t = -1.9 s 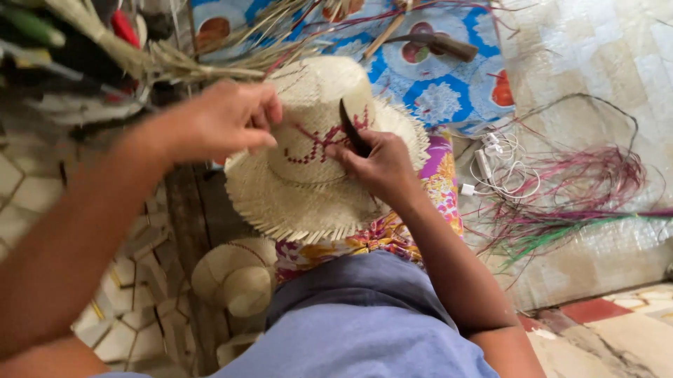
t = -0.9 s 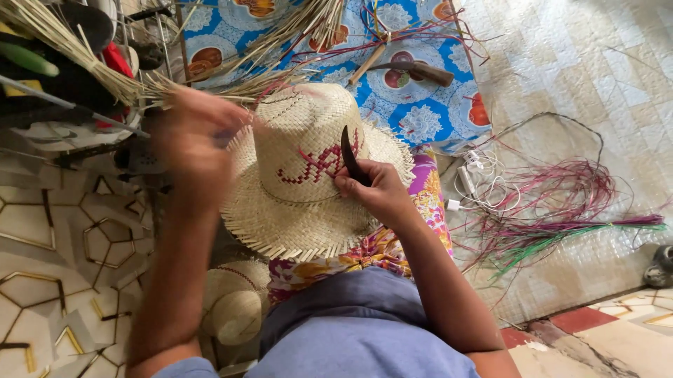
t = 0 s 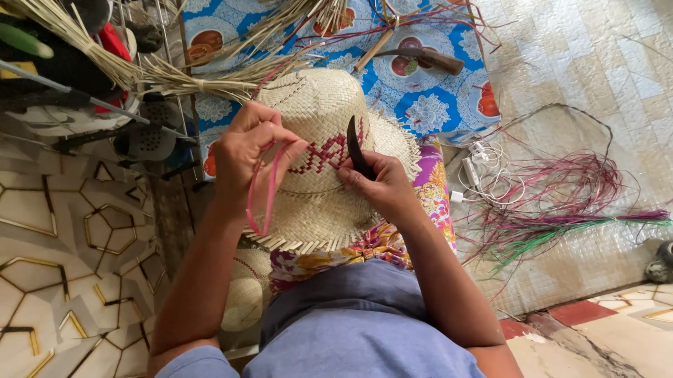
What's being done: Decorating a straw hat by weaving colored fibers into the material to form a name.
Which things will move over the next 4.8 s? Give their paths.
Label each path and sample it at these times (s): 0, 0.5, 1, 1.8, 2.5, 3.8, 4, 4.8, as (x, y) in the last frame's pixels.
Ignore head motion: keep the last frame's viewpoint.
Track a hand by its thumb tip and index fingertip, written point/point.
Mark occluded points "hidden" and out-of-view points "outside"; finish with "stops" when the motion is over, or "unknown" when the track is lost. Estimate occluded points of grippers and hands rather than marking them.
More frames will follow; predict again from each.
woven straw hat with red lettering: (324, 161) (312, 161) (311, 161) (315, 162) (314, 164) stops
dark curved knife: (363, 166) (351, 223) (363, 213) (371, 177) (398, 172) (404, 140) (398, 138) (397, 132)
pink fiber strip: (270, 189) (291, 203) (310, 197) (287, 199) (251, 189) (286, 196) (296, 194) (269, 229)
left hand: (307, 142)/(301, 146) (325, 158)/(313, 96) (326, 154)/(310, 108) (318, 154)/(307, 156) (292, 135)/(290, 137) (292, 140)/(288, 136) (291, 140)/(290, 138) (292, 192)/(291, 190)
right hand: (339, 172)/(341, 170) (326, 217)/(302, 184) (338, 207)/(322, 162) (345, 179)/(344, 171) (396, 163)/(384, 171) (374, 141)/(345, 152) (365, 140)/(342, 151) (355, 145)/(344, 146)

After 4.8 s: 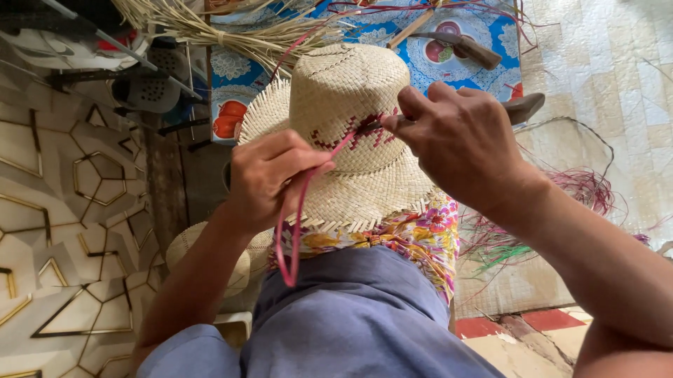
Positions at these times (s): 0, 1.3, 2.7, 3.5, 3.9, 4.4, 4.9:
dark curved knife: (450, 116) (443, 193) (418, 189) (412, 177) (397, 144) (391, 159) (396, 157)
pink fiber strip: (302, 200) (396, 174) (381, 168) (383, 168) (363, 148) (349, 134) (348, 131)
left hand: (332, 164)/(330, 162) (354, 147)/(347, 140) (346, 152)/(348, 147) (337, 141)/(343, 140) (346, 147)/(345, 117) (293, 87)/(284, 98) (340, 130)/(336, 121)
right hand: (402, 123)/(388, 123) (402, 188)/(411, 217) (387, 178)/(394, 210) (386, 165)/(389, 195) (370, 151)/(389, 175) (367, 157)/(365, 179) (365, 158)/(365, 175)

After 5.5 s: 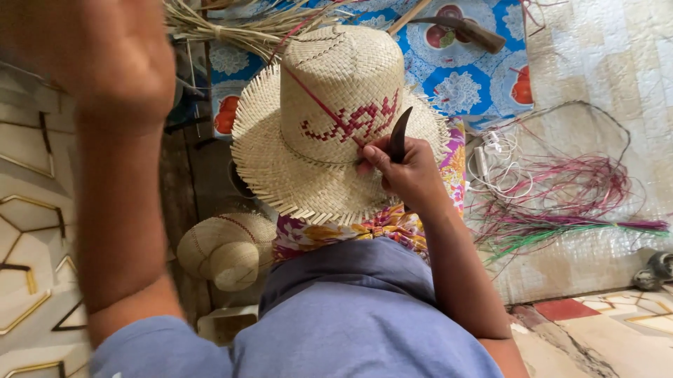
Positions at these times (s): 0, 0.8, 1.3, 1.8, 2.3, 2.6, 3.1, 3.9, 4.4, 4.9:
dark curved knife: (396, 150) (403, 156) (441, 158) (521, 161) (483, 155) (464, 132) (424, 127) (439, 116) (449, 115) (407, 125)
pink fiber strip: (310, 94) (269, 114) (298, 149) (276, 133) (271, 125) (270, 120) (267, 117) (339, 156) (364, 126) hidden
left hand: (265, 27)/(242, 27) (316, 85)/(307, 89) (338, 112)/(331, 112) (327, 97)/(322, 98) (323, 93)/(322, 99) (321, 93)/(320, 97) (319, 93)/(317, 98) (338, 109)/(340, 94) (373, 116)/(353, 126) (401, 41)/(417, 46)
right hand: (365, 148)/(364, 153) (369, 155)/(368, 160) (443, 142)/(420, 143) (518, 167)/(501, 134) (480, 167)/(465, 131) (466, 149)/(456, 111) (421, 126)/(397, 118) (406, 120)/(375, 124) (395, 119)/(392, 124) (404, 125)/(384, 114)

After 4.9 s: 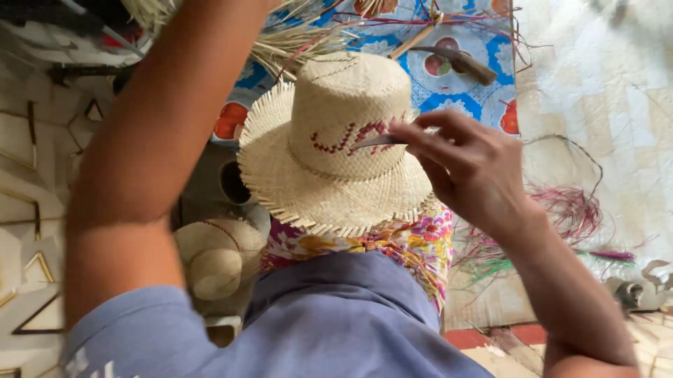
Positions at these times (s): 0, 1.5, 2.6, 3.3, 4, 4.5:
woven straw hat with red lettering: (345, 144) (344, 132) (343, 130) (343, 131) (344, 131) (345, 136)
dark curved knife: (415, 138) (409, 202) (399, 197) (406, 193) (412, 182) (381, 161)
pink fiber strip: hidden (370, 187) (368, 180) (371, 179) (383, 177) (351, 143)
left hand: (416, 59)/(431, 65) (334, 173)/(359, 165) (329, 163)/(347, 145) (333, 168)/(347, 141) (336, 167)/(346, 142) (334, 133)/(332, 131)
right hand: (411, 138)/(394, 125) (376, 206)/(358, 195) (370, 193)/(357, 193) (377, 191)/(361, 178) (375, 175)/(384, 197) (354, 157)/(366, 170)

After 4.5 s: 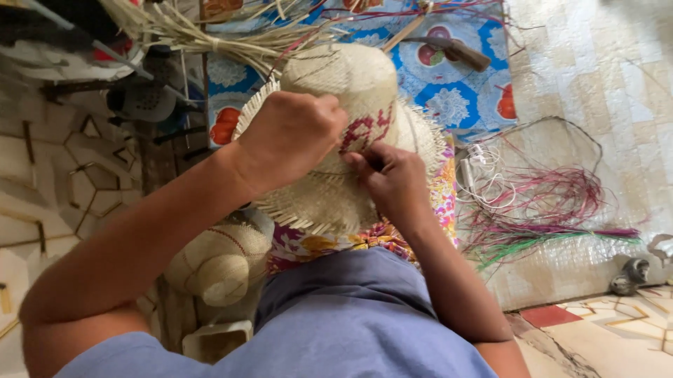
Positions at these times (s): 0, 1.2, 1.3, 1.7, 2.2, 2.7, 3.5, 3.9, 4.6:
dark curved knife: (376, 161) (381, 160) (381, 158) (385, 160) (388, 166) (505, 150) (412, 131) (416, 133) (412, 127)
pink fiber strip: (345, 145) (290, 94) (300, 108) (341, 162) (269, 149) (257, 132) (255, 130) (267, 109) (303, 142)
left hand: (328, 136)/(325, 135) (227, 50)/(236, 74) unknown
right hand: (350, 159)/(362, 171) (354, 167)/(356, 178) (354, 167)/(356, 177) (359, 168)/(360, 174) (362, 171)/(366, 183) (504, 156)/(477, 128) (419, 141)/(401, 121) (407, 125)/(370, 130) (383, 122)/(361, 128)

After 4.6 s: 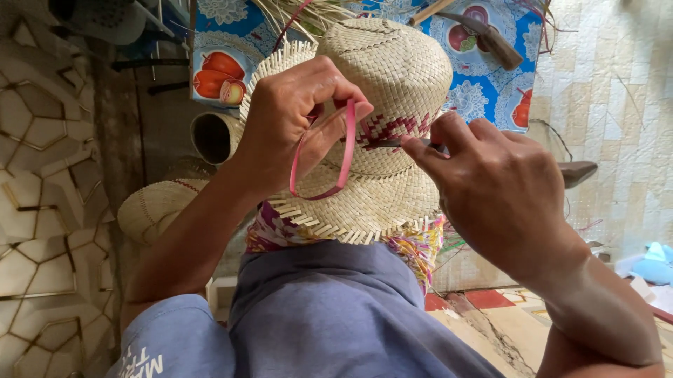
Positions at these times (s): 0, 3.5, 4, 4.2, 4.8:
woven straw hat with red lettering: (366, 131) (383, 126) stops
pink fiber strip: (347, 152) (225, 10) outside outside (492, 171)
left hand: (370, 106)/(363, 112) (270, 89)/(282, 59) (272, 20)/outside outside (448, 196)/(403, 205)

